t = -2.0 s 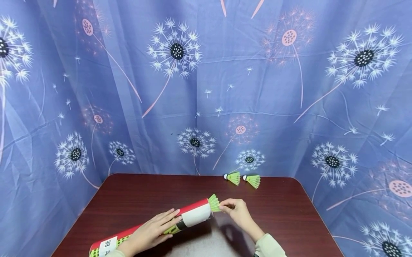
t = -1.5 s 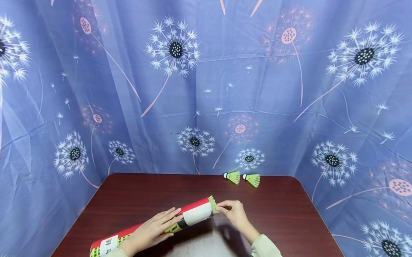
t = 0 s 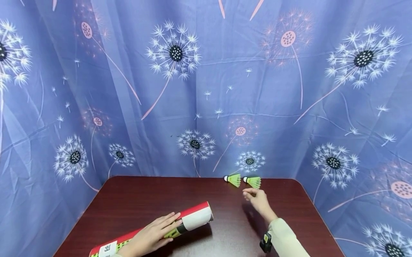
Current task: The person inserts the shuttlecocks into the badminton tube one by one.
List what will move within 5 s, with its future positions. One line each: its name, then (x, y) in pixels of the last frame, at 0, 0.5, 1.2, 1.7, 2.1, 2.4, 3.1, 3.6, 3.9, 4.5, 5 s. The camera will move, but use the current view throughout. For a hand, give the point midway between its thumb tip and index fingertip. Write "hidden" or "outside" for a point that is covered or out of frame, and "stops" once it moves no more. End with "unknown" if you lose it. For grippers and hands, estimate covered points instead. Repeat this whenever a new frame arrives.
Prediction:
green shuttlecock: (253, 182) (253, 182) (253, 182) (253, 185) (252, 187) (250, 188) (225, 199) (217, 207) (217, 208) (216, 211) hidden
right hand: (246, 192) (260, 185) (258, 186) (260, 186) (260, 187) (258, 190) (235, 201) (222, 209) (221, 210) (217, 214) (217, 213)

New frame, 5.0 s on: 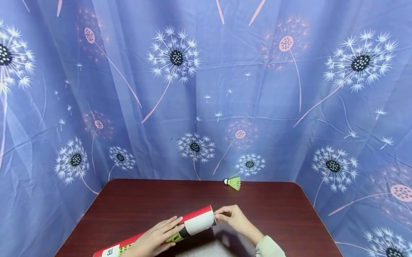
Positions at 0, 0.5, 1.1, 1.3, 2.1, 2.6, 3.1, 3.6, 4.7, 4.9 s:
green shuttlecock: (234, 183) (234, 183) (234, 183) (234, 183) (232, 182) (232, 183) (232, 186) (229, 189) (214, 208) (213, 209)
right hand: (217, 216) (234, 196) (242, 187) (241, 187) (237, 188) (236, 187) (239, 187) (238, 189) (220, 212) (218, 213)

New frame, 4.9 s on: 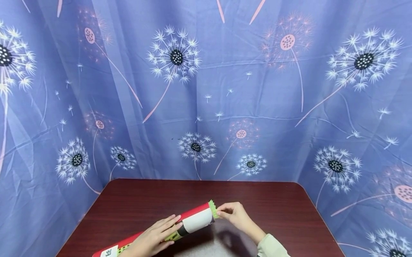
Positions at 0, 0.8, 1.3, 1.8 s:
right hand: (219, 213) (214, 217) (222, 209) (234, 210)

